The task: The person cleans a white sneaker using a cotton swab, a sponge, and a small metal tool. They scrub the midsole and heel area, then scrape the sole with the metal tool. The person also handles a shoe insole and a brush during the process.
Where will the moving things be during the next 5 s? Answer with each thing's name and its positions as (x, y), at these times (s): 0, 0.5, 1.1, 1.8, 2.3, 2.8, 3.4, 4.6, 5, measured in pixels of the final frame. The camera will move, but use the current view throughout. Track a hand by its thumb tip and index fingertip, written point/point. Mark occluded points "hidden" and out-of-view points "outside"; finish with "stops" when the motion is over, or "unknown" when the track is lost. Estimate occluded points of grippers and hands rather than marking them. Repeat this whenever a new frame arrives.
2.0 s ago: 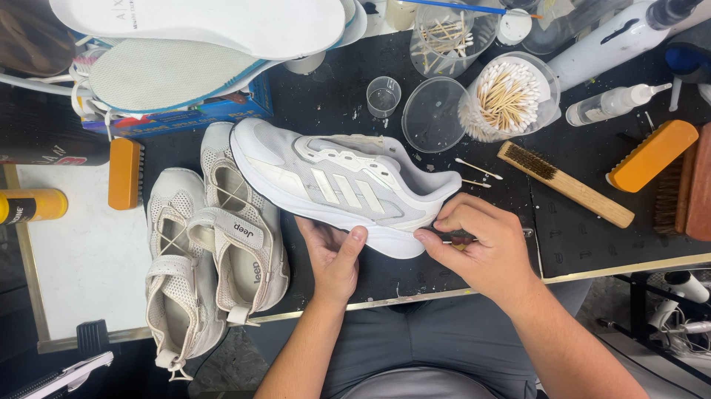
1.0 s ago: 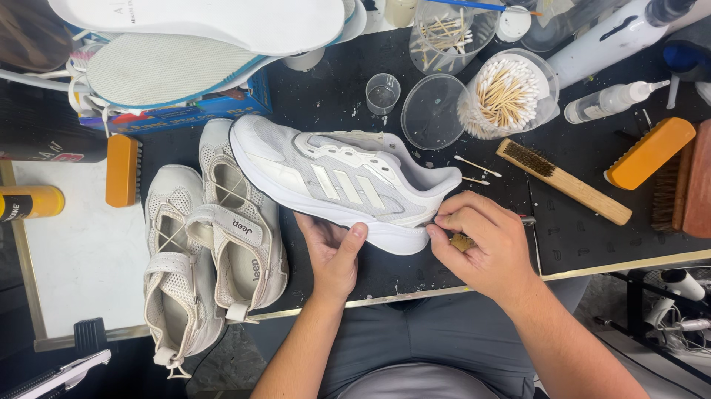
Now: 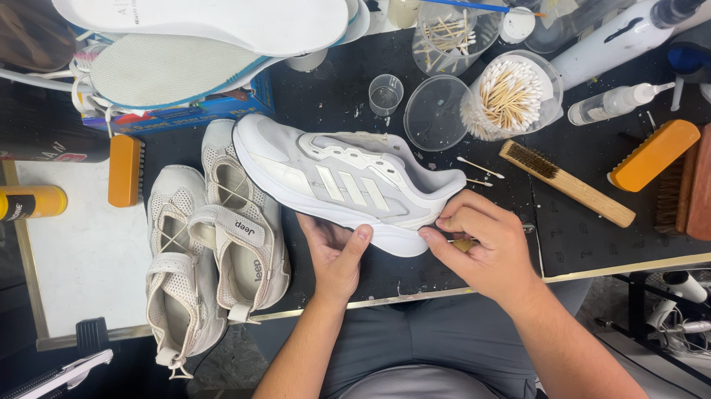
slim metal tool: (480, 227) (461, 233) (487, 222) (472, 231) (485, 225) (489, 223) (494, 217) (475, 231) (488, 227)

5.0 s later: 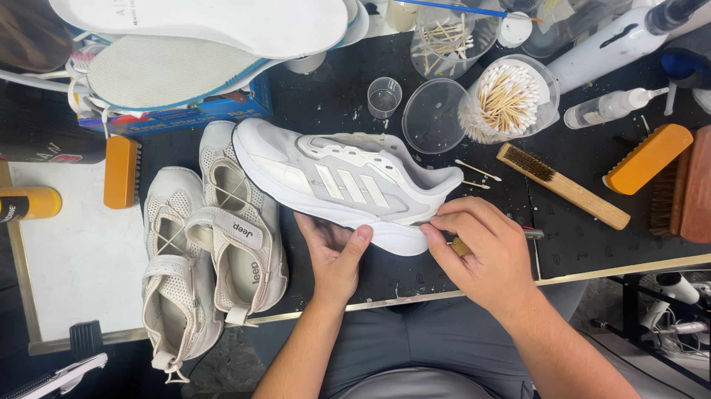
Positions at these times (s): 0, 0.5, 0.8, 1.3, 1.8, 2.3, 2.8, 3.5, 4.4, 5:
white striped sneaker: (347, 185) (347, 186) (347, 186) (348, 186) (346, 189) (364, 198) (367, 202) (362, 197) (357, 183) (366, 180)
slim metal tool: (487, 229) (490, 229) (484, 230) (490, 228) (530, 205) (545, 219) (562, 226) stops
left hand: (367, 231)/(308, 184) (367, 231)/(308, 184) (367, 231)/(307, 184) (367, 230)/(309, 184) (365, 233)/(310, 185) (359, 236)/(336, 188) (352, 235)/(341, 188) (372, 240)/(329, 189) (369, 224)/(287, 185) (317, 270)/(261, 197)
right hand: (424, 230)/(436, 224) (425, 230)/(440, 226) (424, 230)/(437, 224) (424, 231)/(439, 225) (504, 201)/(514, 192) (492, 208)/(491, 196) (455, 248)/(487, 165) (436, 242)/(458, 175) (539, 188)/(551, 174) (432, 152)/(438, 104)

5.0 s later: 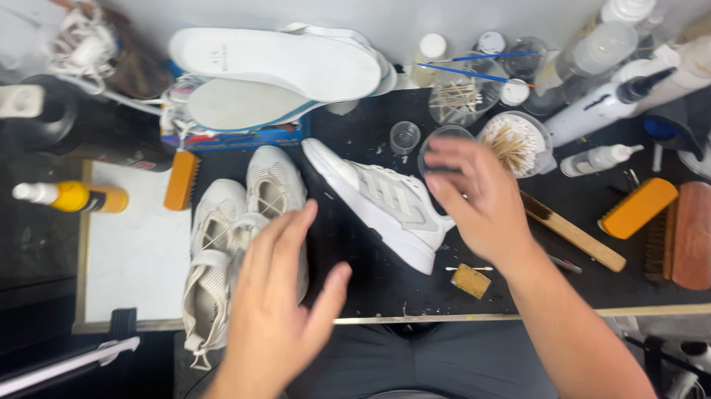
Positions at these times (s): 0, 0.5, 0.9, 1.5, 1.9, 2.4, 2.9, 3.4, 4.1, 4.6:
stack of insoles with white laces: (283, 80) (280, 80) (260, 71) (249, 74) (226, 44) (217, 154) (206, 244) (200, 248) stops
single white insole: (276, 62) (274, 64) (249, 62) (239, 67) (217, 38) (186, 142) (169, 241) (151, 242) stops
small jar of white cream: (342, 105) (342, 105) (342, 105) (332, 107) (349, 127) (359, 125) hidden hidden (347, 132) (347, 132)
black jar lid: hidden hidden (330, 85) (327, 99) (343, 119) (352, 119) hidden hidden (342, 125) (342, 125)
brown-handled brush: hidden hidden hidden hidden (251, 124) (251, 124) (251, 124) (251, 124) (243, 90) (249, 79)
white sponge block: hidden hidden hidden hidden (272, 103) (272, 103) (272, 103) (270, 96) (266, 85) (295, 76)
loose bundle of white shoelaces: hidden hidden hidden hidden hidden hidden (173, 105) (173, 105) (241, 136) (236, 133)
left hand: (340, 270)/(304, 206) (328, 115)/(334, 54) (285, 85)/(286, 33) (286, 93)/(277, 41) (243, 69)/(216, 33) (233, 191)/(216, 166) (197, 301)/(198, 271) (186, 217)/(193, 190) (238, 124)/(228, 98) (217, 114)/(224, 85)
right hand: (435, 186)/(440, 149) (386, 104)/(389, 97) (382, 127)/(385, 111) (327, 120)/(344, 100) (350, 143)/(352, 109) (359, 151)/(345, 105) (273, 110)/(265, 87) (262, 132)/(230, 90) (256, 103)/(251, 80) (269, 94)/(268, 71)

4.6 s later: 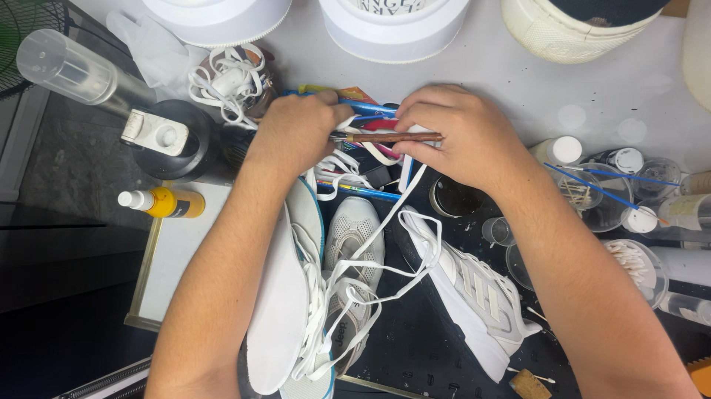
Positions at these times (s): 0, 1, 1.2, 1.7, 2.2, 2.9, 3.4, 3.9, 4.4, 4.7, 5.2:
stack of insoles with white laces: (302, 299) (302, 299) (302, 299) (302, 299) (302, 299) (302, 299) (302, 282) (340, 272) (357, 108) (344, 107) (350, 115)
single white insole: (277, 301) (277, 301) (277, 301) (277, 301) (277, 301) (277, 301) (274, 280) (325, 294) (340, 304) stops
brown-handled brush: (389, 137) (384, 145) (395, 142) (410, 132) (412, 126) (391, 146) (408, 148) (427, 150) hidden hidden hidden
white sponge block: (422, 133) (427, 145) (434, 141) (445, 128) (455, 123) (440, 133) (394, 112) (394, 112) hidden hidden hidden
blue paintbrush with orange bristles: (600, 190) (600, 190) (600, 190) (600, 190) (600, 190) (600, 190) (600, 190) (600, 190) (600, 190) (606, 181) outside
loose bundle of white shoelaces: (333, 161) (334, 162) (334, 161) (341, 148) (341, 142) (323, 133) (319, 127) (319, 127) hidden hidden hidden
left hand: (326, 143)/(342, 118) (312, 171)/(344, 127) (317, 154)/(339, 122) (317, 135)/(337, 99) (309, 123)/(337, 88) (296, 182)/(328, 154) (286, 270)/(344, 267) (301, 240)/(330, 237) (318, 95)/(346, 58) (339, 88)/(353, 64) (360, 127)/(370, 94)
right hand: (399, 153)/(407, 131) (403, 155)/(405, 143) (410, 152)/(415, 138) (415, 139)/(428, 121) (417, 138)/(432, 122) (419, 148)/(421, 132) (370, 225)/(358, 171) (435, 327)/(439, 261) (599, 221)/(600, 209) (611, 193)/(619, 180) (676, 212)/(690, 214)

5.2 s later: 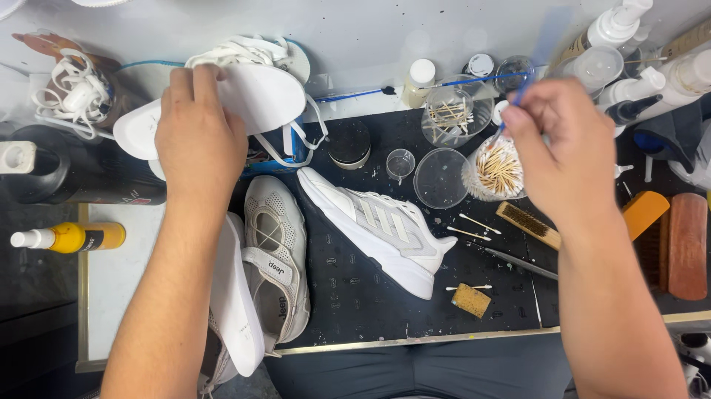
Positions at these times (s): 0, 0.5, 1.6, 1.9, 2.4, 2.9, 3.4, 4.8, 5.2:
black jar lid: (348, 141) (348, 141) (355, 134) (356, 134) (361, 134) (336, 118) (372, 99) (366, 103) (366, 103)
blue paintbrush with orange bristles: (524, 89) (570, 172) (464, 117) stops
blue paintbrush with fine white tip: (478, 80) (478, 80) (468, 78) (478, 81) (500, 68) (490, 82) (485, 101) stops
left hand: (225, 117)/(217, 82) (298, 142)/(300, 110) (354, 155)/(350, 116) (345, 159)/(354, 115) (359, 165)/(360, 113) (340, 155)/(348, 88) (384, 116)/(352, 80) (384, 392)/(379, 376) (394, 305)/(353, 265)
right hand: (508, 110)/(522, 109) (546, 183)/(545, 173) (476, 96)/(475, 88) (471, 86)/(473, 81) (486, 87)/(502, 66) (499, 90)/(494, 88) (513, 133)/(519, 132) (378, 128)/(379, 126) (385, 133)/(387, 127)

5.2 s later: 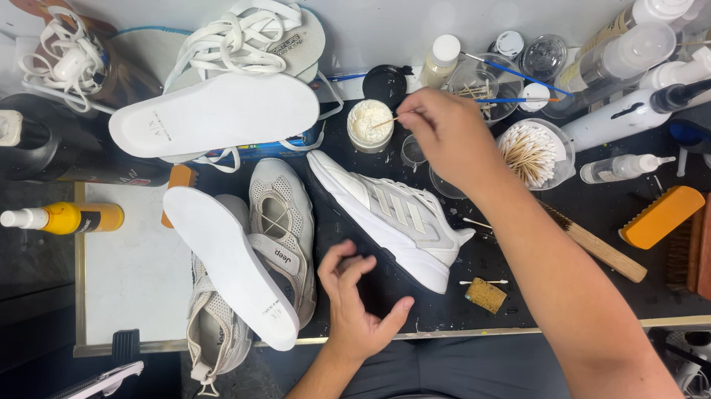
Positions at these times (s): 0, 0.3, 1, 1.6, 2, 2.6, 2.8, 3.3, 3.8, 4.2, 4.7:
wooden cotton swab: (392, 120) (445, 180) (468, 261) (465, 262) (466, 262) stops
left hand: (410, 299)/(367, 257) (447, 297)/(376, 229) (449, 296)/(392, 237) stops
right hand: (404, 118)/(405, 111) (478, 181)/(478, 180) (474, 265)/(472, 258) (469, 265)/(469, 259) (470, 267)/(471, 259) (470, 270)/(471, 262) (469, 268)/(470, 260) (470, 267)/(469, 259) (472, 266)/(473, 260) (472, 267)/(472, 261) (478, 267)/(478, 261)

